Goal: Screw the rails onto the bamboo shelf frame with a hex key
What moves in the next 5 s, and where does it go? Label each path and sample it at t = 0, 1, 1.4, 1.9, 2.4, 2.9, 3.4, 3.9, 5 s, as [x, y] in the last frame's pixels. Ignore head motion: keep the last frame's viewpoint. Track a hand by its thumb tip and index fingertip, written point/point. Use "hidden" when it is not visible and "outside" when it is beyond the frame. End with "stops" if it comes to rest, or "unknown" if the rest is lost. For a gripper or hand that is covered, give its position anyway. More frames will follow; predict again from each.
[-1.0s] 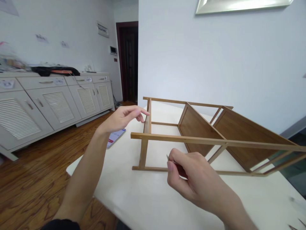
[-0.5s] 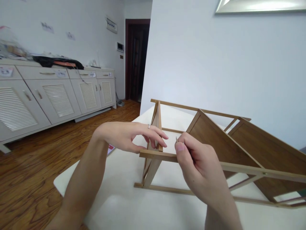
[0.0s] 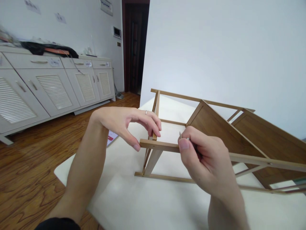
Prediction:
bamboo shelf panel: [153, 131] [155, 132] [155, 132] [151, 131] [150, 131] [151, 131] [159, 126] [157, 127] [154, 131]
left hand: [139, 151]/[159, 138] [152, 132]/[164, 124] [146, 137]/[161, 129] [145, 136]/[159, 127] [146, 137]/[158, 127] [148, 122]/[164, 122] [167, 93]/[158, 93] [161, 92]/[158, 90] [145, 156]/[164, 130]

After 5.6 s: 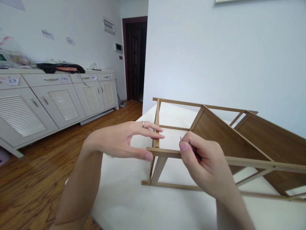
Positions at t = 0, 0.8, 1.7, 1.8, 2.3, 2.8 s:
small metal screw: [181, 139] [179, 140] [180, 139] [179, 139] [183, 158] [159, 163]
left hand: [156, 149]/[166, 137] [160, 104]/[158, 101] [160, 99]/[160, 99] [155, 101]/[157, 102] [155, 158]/[165, 145] [154, 158]/[163, 154]
right hand: [181, 143]/[190, 160] [182, 145]/[192, 159] [182, 144]/[191, 160] [181, 143]/[191, 160] [181, 163]/[195, 187] [159, 170]/[166, 185]

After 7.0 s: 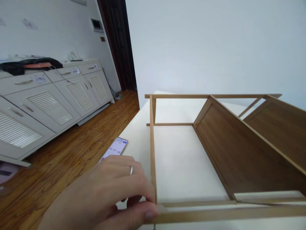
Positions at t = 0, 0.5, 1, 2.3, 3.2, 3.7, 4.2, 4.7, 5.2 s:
bamboo shelf panel: [153, 150] [144, 165] [140, 180] [147, 183] [151, 189] [151, 190] [151, 187] stops
left hand: [150, 203]/[148, 210] [139, 212]/[150, 202] outside/[154, 196] [146, 221]/[161, 201] outside/[162, 208] outside/[160, 217] [146, 226]/[163, 228] [145, 222]/outside [147, 222]/outside

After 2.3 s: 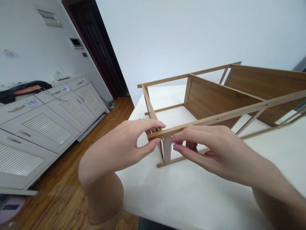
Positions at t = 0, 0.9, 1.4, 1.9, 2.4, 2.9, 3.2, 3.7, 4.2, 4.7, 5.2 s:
silver hex key: [172, 146] [173, 149] [168, 148] [168, 143] [165, 144] stops
left hand: [158, 140]/[165, 130] [163, 141]/[167, 132] [163, 139]/[166, 135] [159, 142]/[169, 141] [158, 140]/[166, 142] [159, 140]/[165, 143] stops
right hand: [178, 146]/[173, 148] [175, 157]/[181, 162] [175, 148]/[173, 154] [174, 146]/[173, 150] [169, 151]/[173, 154] [165, 152]/[169, 155] [165, 151]/[168, 154] [165, 150]/[168, 158] [163, 150]/[171, 161] [165, 150]/[166, 156] [167, 148]/[167, 153]

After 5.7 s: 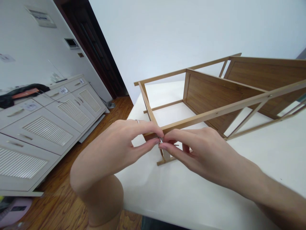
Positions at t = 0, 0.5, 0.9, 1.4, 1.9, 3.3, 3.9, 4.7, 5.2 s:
silver hex key: [160, 142] [159, 141] [159, 140] [156, 151] [148, 148] [166, 138] [169, 143] [161, 141] [161, 139]
left hand: [157, 139]/[162, 139] [155, 138]/[158, 134] [155, 137]/[158, 133] [146, 149]/[143, 135] [148, 148]/[151, 150] [164, 139]/[167, 135] [163, 142]/[157, 131] [162, 143]/[161, 131] [158, 136]/[161, 118]
right hand: [164, 145]/[167, 147] [162, 145]/[167, 145] [165, 148]/[160, 150] [162, 150]/[161, 147] [161, 146]/[163, 148] [185, 136]/[166, 130] [182, 143]/[184, 148] [160, 149]/[163, 142] [161, 152]/[160, 151]

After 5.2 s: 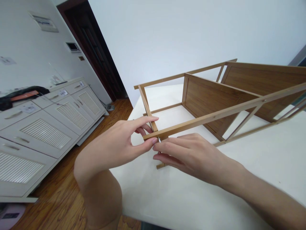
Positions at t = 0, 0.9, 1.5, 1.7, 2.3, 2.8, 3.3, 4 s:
silver hex key: [160, 142] [159, 150] [152, 152] [151, 152] [142, 147] [166, 132] [162, 140] [152, 151]
bamboo shelf panel: [151, 121] [149, 121] [150, 121] [150, 121] [148, 120] [147, 121] [147, 124] [145, 125]
left hand: [156, 140]/[160, 121] [156, 137]/[159, 128] [150, 142]/[161, 121] [149, 143]/[159, 114] [149, 141]/[156, 118] stops
right hand: [160, 155]/[159, 154] [159, 156]/[158, 152] [155, 154]/[161, 152] [154, 152]/[161, 152] [153, 146]/[149, 146] [165, 142]/[153, 137] [166, 142]/[164, 140] [155, 154]/[152, 148]

